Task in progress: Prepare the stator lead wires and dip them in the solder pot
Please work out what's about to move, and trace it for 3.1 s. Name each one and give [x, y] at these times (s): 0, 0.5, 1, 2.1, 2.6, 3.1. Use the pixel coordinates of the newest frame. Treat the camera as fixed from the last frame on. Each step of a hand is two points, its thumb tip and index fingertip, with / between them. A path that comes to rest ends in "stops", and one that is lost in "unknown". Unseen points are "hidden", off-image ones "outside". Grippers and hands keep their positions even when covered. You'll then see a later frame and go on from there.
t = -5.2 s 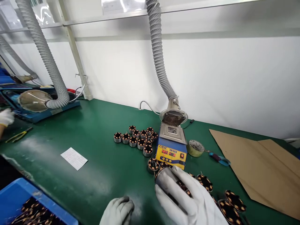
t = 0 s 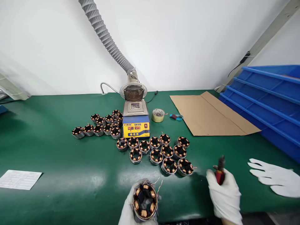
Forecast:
copper-wound stator with lead wires: [145, 201] [141, 202] [137, 203] [129, 205] [125, 211] [122, 212]
red-handled cutting pliers: [220, 172] [161, 199] [158, 194] [153, 192] [157, 193] [147, 198]
right hand: [206, 168]/[207, 168] [157, 198]/[150, 185] [157, 195]/[151, 181] [154, 192]/[144, 179] [160, 189]/[152, 181] [148, 197]/[140, 188]

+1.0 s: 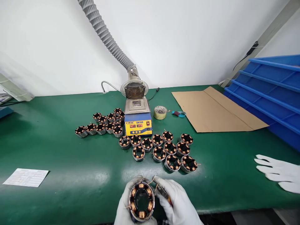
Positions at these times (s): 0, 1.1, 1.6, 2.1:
copper-wound stator with lead wires: [142, 201] [133, 203] [130, 208] [127, 210]
red-handled cutting pliers: [163, 192] [157, 190] [161, 191] [151, 197]
left hand: [144, 188]/[140, 178] [127, 204]/[140, 189] [141, 216]/[123, 183] [134, 213]/[120, 184]
right hand: [161, 192]/[154, 179] [158, 189]/[148, 177] [164, 187]/[156, 179] [152, 195]/[144, 186]

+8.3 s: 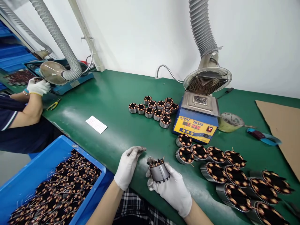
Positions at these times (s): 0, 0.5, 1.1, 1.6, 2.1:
left hand: [145, 155]/[145, 151] [145, 150]/[144, 151] [142, 146]/[144, 143] [146, 146]/[145, 142] [156, 156]/[152, 155]
right hand: [163, 161]/[150, 163] [162, 162]/[150, 167] [150, 174]/[157, 159] [149, 171]/[157, 167] [151, 170]/[157, 166]

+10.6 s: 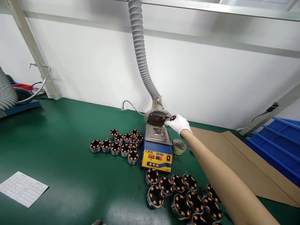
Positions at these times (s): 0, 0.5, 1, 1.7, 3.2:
copper-wound stator with lead wires: [172, 119] [174, 125] [193, 169] outside hidden
right hand: [165, 122]/[171, 119] [180, 119]/[175, 121] [206, 157]/[196, 148] outside/[210, 212] unknown

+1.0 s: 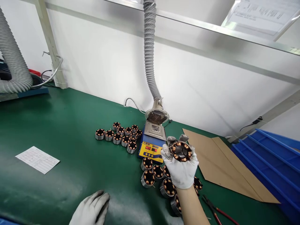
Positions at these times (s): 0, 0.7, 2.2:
copper-wound stator with lead wires: [180, 152] [175, 187] hidden
right hand: [190, 144]/[185, 138] [191, 180]/[187, 175] unknown

